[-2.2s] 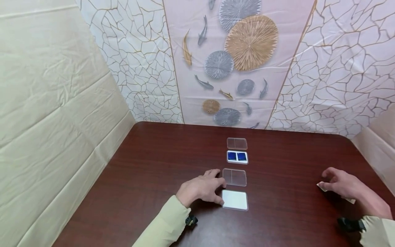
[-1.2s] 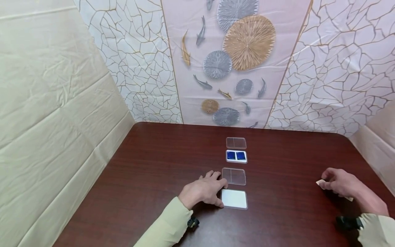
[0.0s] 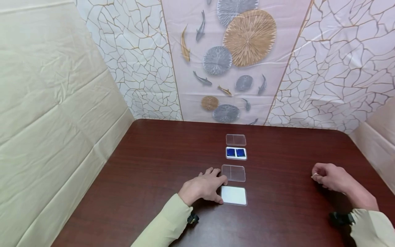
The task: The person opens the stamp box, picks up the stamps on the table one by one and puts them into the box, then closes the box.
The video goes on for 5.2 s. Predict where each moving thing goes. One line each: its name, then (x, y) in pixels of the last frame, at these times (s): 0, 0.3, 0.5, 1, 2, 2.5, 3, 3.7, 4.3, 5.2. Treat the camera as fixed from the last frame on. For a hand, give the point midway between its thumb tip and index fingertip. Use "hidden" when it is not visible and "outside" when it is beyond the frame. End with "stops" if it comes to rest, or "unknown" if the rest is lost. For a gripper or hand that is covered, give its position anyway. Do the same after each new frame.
small beige postage stamp: (315, 176) (312, 176) (309, 175) (301, 175) (287, 177) (280, 179) (273, 180) (258, 188) (248, 192) (232, 192)
right hand: (316, 177) (313, 176) (309, 175) (302, 174) (287, 176) (282, 177) (275, 179) (261, 187) (251, 190) (236, 190)

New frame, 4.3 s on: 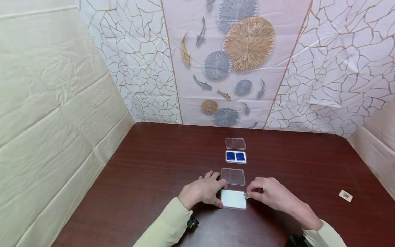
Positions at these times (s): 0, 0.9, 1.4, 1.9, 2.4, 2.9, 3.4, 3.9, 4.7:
small beige postage stamp: (248, 195) (231, 196) (228, 195) stops
right hand: (250, 193) (236, 193) (233, 195) (232, 195) (231, 194) (235, 192) (246, 190) (258, 189) (282, 184)

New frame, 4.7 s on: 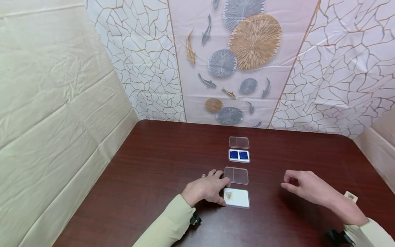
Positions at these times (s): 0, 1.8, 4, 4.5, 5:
right hand: (286, 184) (332, 187) unknown

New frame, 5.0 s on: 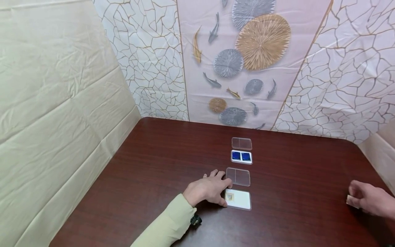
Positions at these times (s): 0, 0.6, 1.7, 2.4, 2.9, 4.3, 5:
small beige postage stamp: hidden (343, 196) (319, 188) (307, 187) (299, 187) (273, 185) (261, 188)

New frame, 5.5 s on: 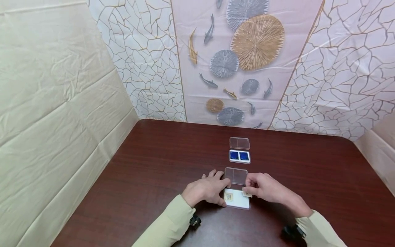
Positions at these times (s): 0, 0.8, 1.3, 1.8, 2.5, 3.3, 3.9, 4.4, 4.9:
left hand: (230, 197) (230, 197) (230, 196) (231, 196) (231, 187) (234, 174) stops
right hand: (249, 189) (246, 193) (244, 194) (244, 194) (249, 188) (248, 176) stops

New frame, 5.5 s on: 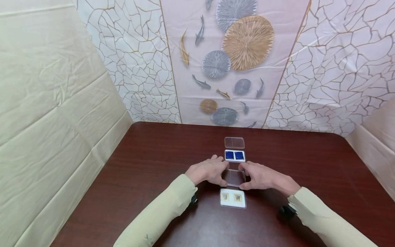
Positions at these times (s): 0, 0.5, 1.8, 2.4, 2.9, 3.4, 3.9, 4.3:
clear plastic box lid: (234, 178) (234, 182) (234, 196) stops
left hand: (230, 176) (229, 182) (228, 195) (229, 197) (229, 197) (227, 181) (228, 170) (227, 161)
right hand: (242, 178) (243, 184) (243, 197) (243, 198) (243, 196) (246, 187) (249, 174) (251, 163)

